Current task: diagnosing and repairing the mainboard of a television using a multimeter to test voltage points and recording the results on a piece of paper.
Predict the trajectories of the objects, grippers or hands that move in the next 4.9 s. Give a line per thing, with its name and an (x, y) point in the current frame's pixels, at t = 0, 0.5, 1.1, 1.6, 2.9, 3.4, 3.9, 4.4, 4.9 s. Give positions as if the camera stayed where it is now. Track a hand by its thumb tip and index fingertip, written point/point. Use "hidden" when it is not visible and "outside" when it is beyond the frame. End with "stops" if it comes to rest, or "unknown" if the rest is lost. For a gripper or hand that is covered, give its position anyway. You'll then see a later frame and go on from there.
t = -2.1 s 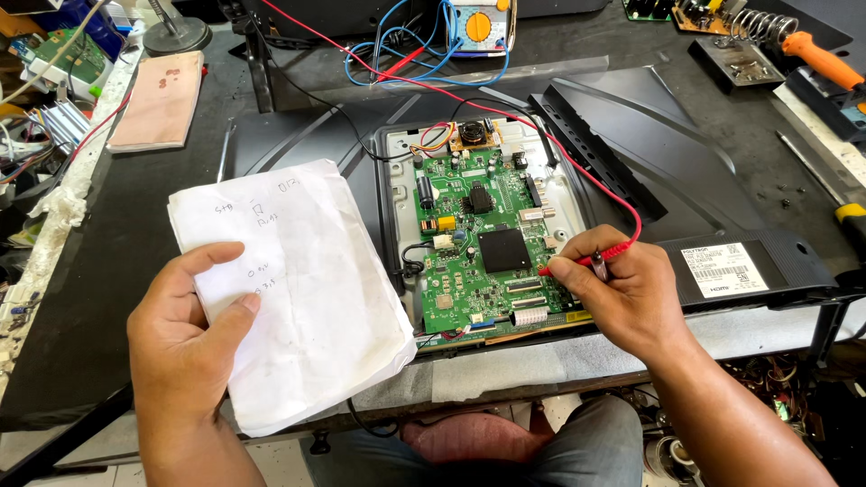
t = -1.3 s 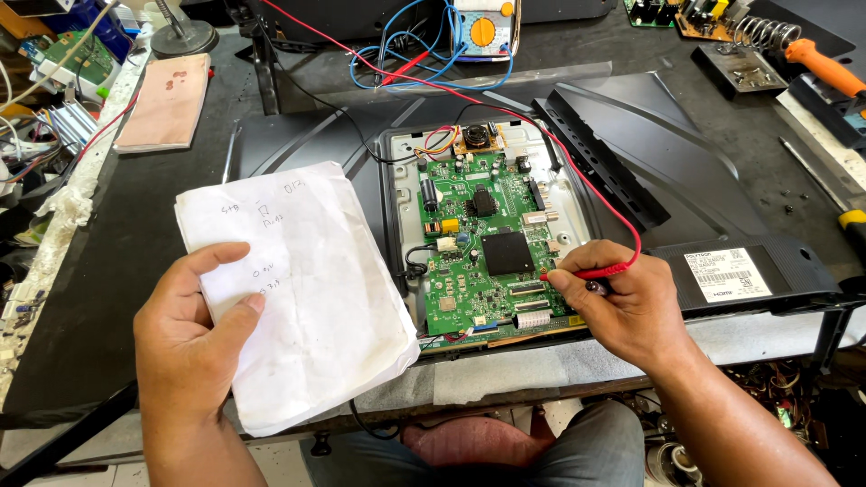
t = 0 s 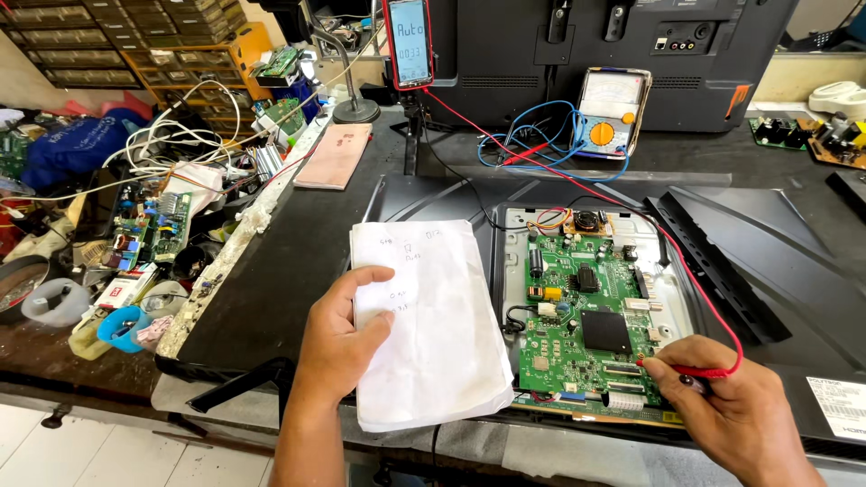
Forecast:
white folded paper with notes: (429, 325) (429, 325) (428, 324) (416, 319) (364, 231) (367, 204) (405, 228) (429, 260) (423, 268)
red multimeter probe: (685, 369) (682, 376) (681, 377) (717, 353) hidden hidden hidden (683, 339) (683, 339)
clear ballpoint pen: (691, 383) (685, 392) (685, 392) (725, 359) (604, 168) (492, 181) (490, 193) (469, 219) (470, 236)
left hand: (386, 319)/(392, 279) (385, 318)/(391, 280) (385, 318)/(391, 280) (385, 316)/(383, 279) (328, 234)/(328, 195) (311, 224)/(316, 181) (362, 248)/(372, 211) (400, 256)/(406, 224) (391, 268)/(400, 225)
right hand: (650, 369)/(656, 373) (647, 376)/(657, 375) (647, 375)/(660, 378) (674, 350)/(680, 366) (579, 126)/(521, 186) (430, 168)/(436, 168) (450, 224)/(458, 205) (424, 233)/(428, 231) (435, 256)/(439, 252)

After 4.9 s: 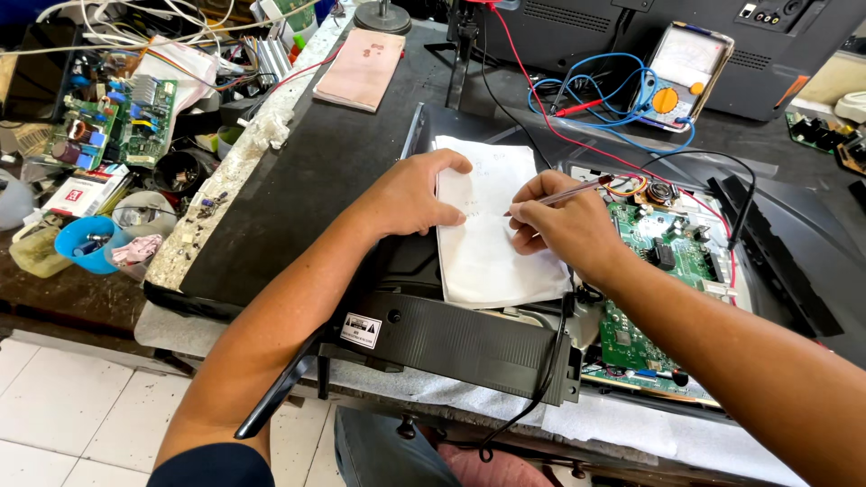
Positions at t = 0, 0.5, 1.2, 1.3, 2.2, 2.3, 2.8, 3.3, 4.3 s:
clear ballpoint pen: (559, 195) (561, 201) (555, 205) (558, 204) (557, 211) (557, 211) (547, 202) stops

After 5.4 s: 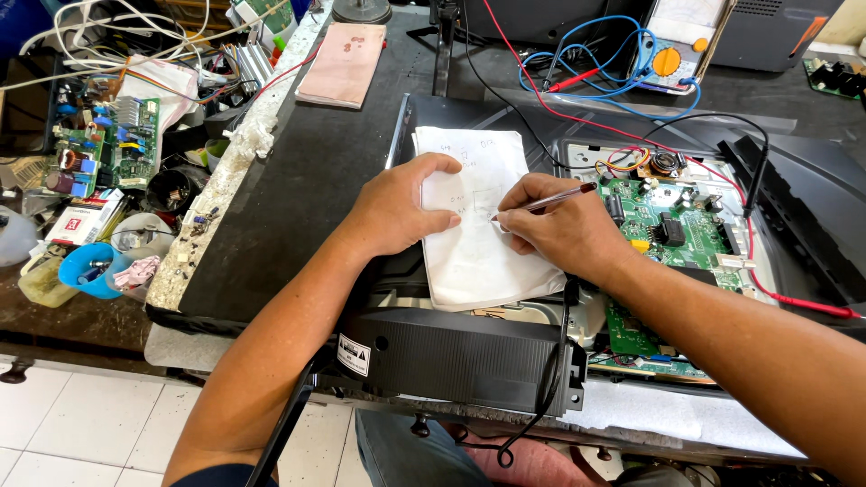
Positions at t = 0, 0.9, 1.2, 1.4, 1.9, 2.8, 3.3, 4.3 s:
clear ballpoint pen: (545, 202) (549, 201) (546, 202) (549, 200) (599, 174) outside outside (551, 196)
right hand: (508, 221)/(501, 216) (512, 220)/(504, 216) (510, 222)/(502, 218) (514, 217)/(505, 217) (535, 188)/(531, 184) outside/(847, 265) outside/(841, 192) (510, 214)/(504, 214)

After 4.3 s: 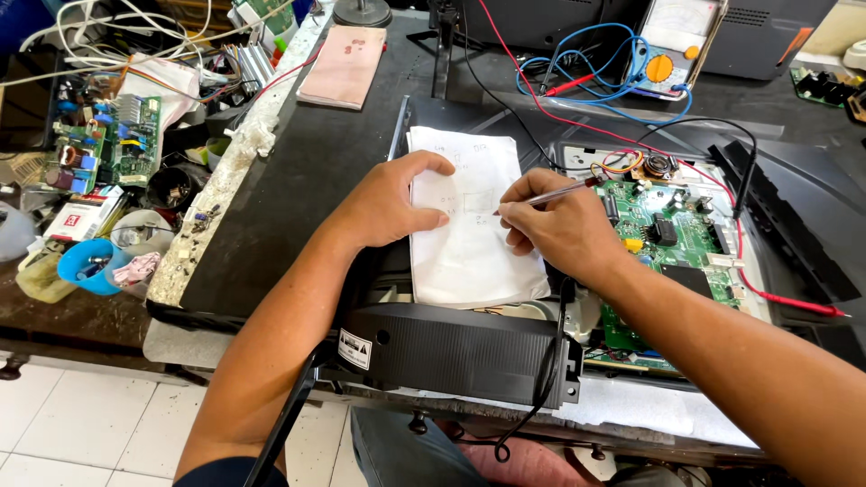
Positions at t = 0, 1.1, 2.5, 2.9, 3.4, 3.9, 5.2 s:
red multimeter probe: hidden hidden (805, 305) outside (846, 325) (839, 348) (817, 344)
clear ballpoint pen: (547, 196) (545, 198) (803, 287) outside outside outside outside
right hand: (506, 213)/(501, 213) (504, 214)/(501, 214) (827, 319)/(837, 308) outside (829, 326)/(835, 326) (815, 357)/(824, 347) (797, 350)/(803, 345)

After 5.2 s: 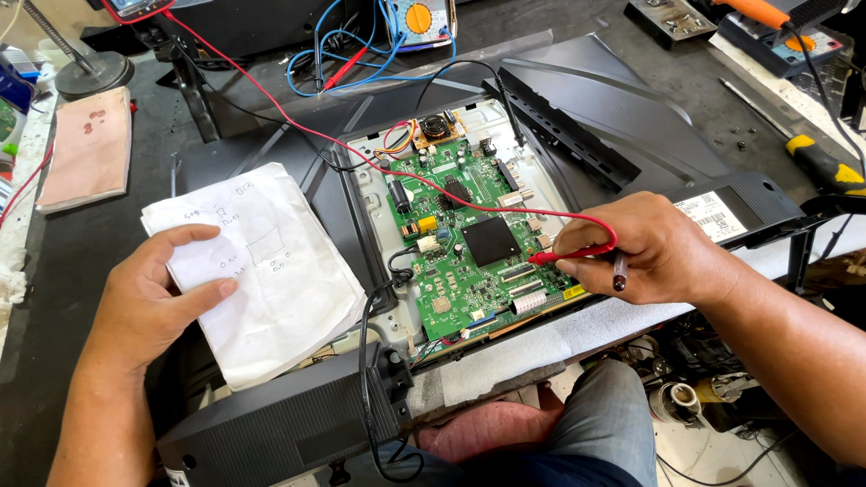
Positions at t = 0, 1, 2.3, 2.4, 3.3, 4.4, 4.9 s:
red multimeter probe: (568, 254) (560, 274) (555, 277) (560, 263) (567, 267) (564, 263) (631, 184)
clear ballpoint pen: (620, 271) (606, 284) (599, 289) (601, 282) (600, 279) (600, 270) (629, 137)
right hand: (560, 265)/(561, 259) (567, 270)/(566, 261) (560, 272)/(554, 261) (561, 269)/(561, 263) (566, 273)/(563, 267) (563, 264)/(561, 255) (595, 167)/(648, 181)

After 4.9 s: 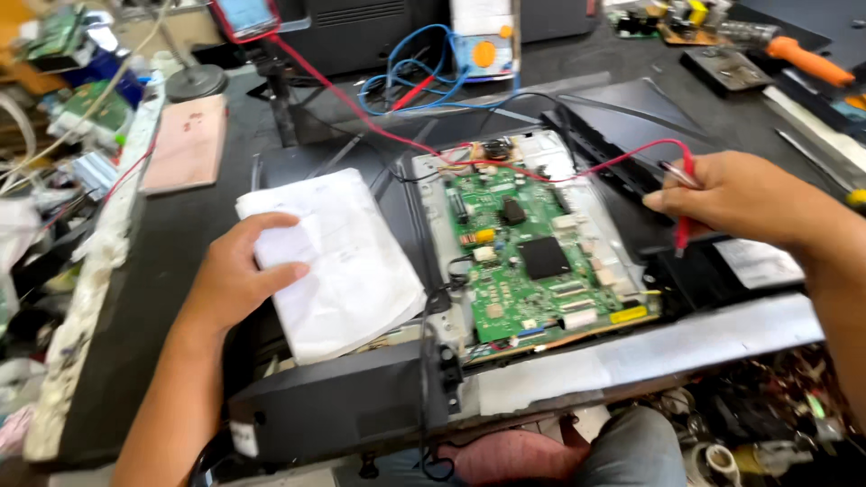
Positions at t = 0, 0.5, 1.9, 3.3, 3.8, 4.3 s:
white folded paper with notes: (334, 261) (332, 256) (332, 255) (332, 257) (325, 249) (356, 206)
red multimeter probe: (685, 210) (644, 207) stops
clear ballpoint pen: (679, 174) (593, 177) (387, 223) (393, 224) (619, 188) (737, 247)
left hand: (298, 270)/(290, 227) (297, 264)/(296, 221) (298, 260)/(293, 219) (298, 260)/(293, 219) (283, 262)/(280, 219) (298, 251)/(299, 168)
right hand: (644, 198)/(695, 216) (594, 103)/(561, 168) (356, 254)/(356, 252) (363, 250)/(361, 251) (533, 188)/(528, 185) (660, 226)/(625, 192)

